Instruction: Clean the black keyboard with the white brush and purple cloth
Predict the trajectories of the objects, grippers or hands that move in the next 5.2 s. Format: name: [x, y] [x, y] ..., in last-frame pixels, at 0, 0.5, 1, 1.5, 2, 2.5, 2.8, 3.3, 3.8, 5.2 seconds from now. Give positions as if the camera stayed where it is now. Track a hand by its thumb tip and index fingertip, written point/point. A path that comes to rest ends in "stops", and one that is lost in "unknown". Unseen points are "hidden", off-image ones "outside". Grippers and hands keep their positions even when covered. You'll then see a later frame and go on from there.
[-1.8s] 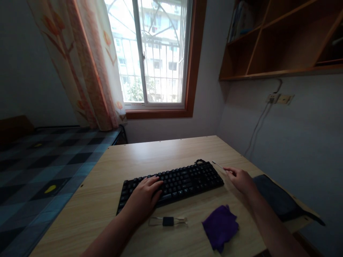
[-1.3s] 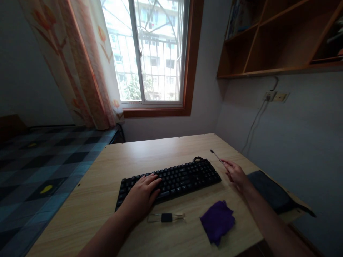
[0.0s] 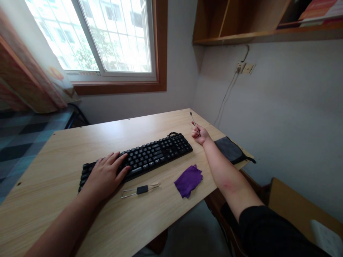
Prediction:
white brush: [195, 124] [190, 130] [189, 137] [188, 144] [197, 156] [191, 137] [186, 137] [191, 143] [204, 155] [104, 193]
left hand: [128, 166]/[126, 155] [123, 166]/[122, 154] [125, 170]/[121, 154] [126, 172]/[122, 154] [126, 172]/[121, 154] [126, 172]/[122, 153] [127, 173]/[122, 154] [127, 173]/[122, 154] [127, 172]/[122, 153] [107, 165]/[112, 158]
right hand: [195, 125]/[193, 123] [192, 133]/[189, 129] unknown

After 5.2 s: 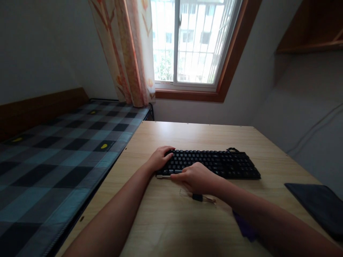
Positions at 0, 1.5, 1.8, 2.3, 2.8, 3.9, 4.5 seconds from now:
white brush: [171, 176] [248, 179] [271, 182] [247, 182] [276, 183] [236, 183] [175, 174]
right hand: [179, 181]/[172, 180] [261, 186]/[245, 179] [288, 190]/[268, 182] [265, 190]/[246, 181] [293, 190]/[273, 182] [253, 191]/[235, 183] [182, 177]/[175, 174]

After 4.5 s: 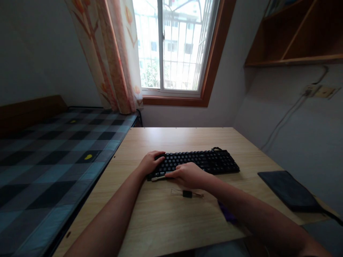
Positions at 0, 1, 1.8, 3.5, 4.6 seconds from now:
white brush: [166, 177] [240, 157] [158, 153] [144, 172] [150, 165]
black keyboard: [192, 163] [192, 163] [192, 163] [192, 163] [198, 160]
left hand: [164, 157]/[166, 154] [164, 155]/[165, 150] [157, 148]/[159, 153] [152, 168]/[146, 173] [155, 155]/[153, 162]
right hand: [172, 178]/[165, 177] [255, 164]/[241, 157] [184, 172]/[178, 150] [207, 167]/[201, 158] [210, 171]/[203, 162]

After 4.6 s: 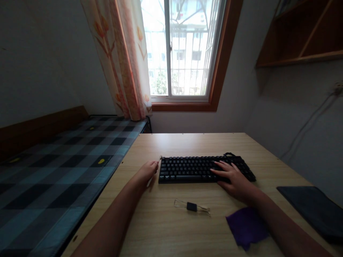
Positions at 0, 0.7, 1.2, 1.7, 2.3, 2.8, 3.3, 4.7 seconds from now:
white brush: [155, 172] [149, 178] [143, 184] [168, 169] [176, 164] [179, 144] [180, 136] [170, 150]
right hand: [218, 181]/[210, 170] [217, 178]/[209, 168] [216, 176]/[209, 166] [218, 181]/[210, 170] [194, 175]/[189, 166] [193, 142]/[191, 142] [187, 125]/[188, 124] [167, 154]/[167, 147]

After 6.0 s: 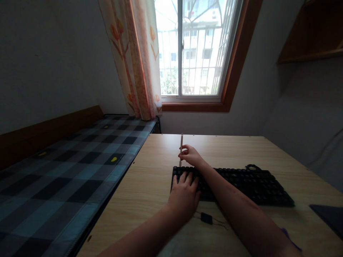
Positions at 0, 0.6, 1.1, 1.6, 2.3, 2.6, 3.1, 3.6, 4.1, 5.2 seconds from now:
white brush: [181, 151] [179, 154] [180, 149] [180, 151] [190, 140] [202, 150] [199, 153] [199, 151] [198, 153] [216, 148]
left hand: [200, 192]/[199, 178] [200, 192]/[199, 178] [199, 191]/[199, 178] [200, 191]/[199, 178] [199, 191]/[199, 178] [200, 191]/[199, 178] [200, 191]/[199, 178] [199, 190]/[199, 178] [200, 190]/[199, 178] [194, 186]/[194, 176]
right hand: [178, 158]/[180, 151] [178, 160]/[177, 153] [179, 158]/[179, 151] [178, 159]/[179, 151] [189, 148]/[189, 141] [200, 158]/[200, 151] [198, 162]/[197, 155] [198, 159]/[197, 151] [197, 160]/[195, 153] [215, 158]/[214, 150]

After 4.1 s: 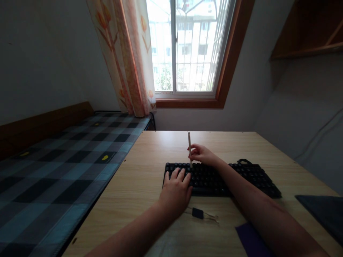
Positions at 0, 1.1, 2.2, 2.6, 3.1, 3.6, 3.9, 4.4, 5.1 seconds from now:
white brush: [190, 149] [208, 144] [203, 142] [199, 149] [200, 144] [200, 146] [200, 144] [201, 143] [232, 119]
black keyboard: [218, 179] [213, 177] [205, 176] stops
right hand: [190, 157]/[188, 150] [207, 154]/[206, 147] [198, 151]/[200, 146] [196, 156]/[194, 148] [197, 152]/[196, 144] [197, 153]/[195, 145] [197, 152]/[196, 145] [198, 150]/[199, 144] [228, 119]/[225, 121]

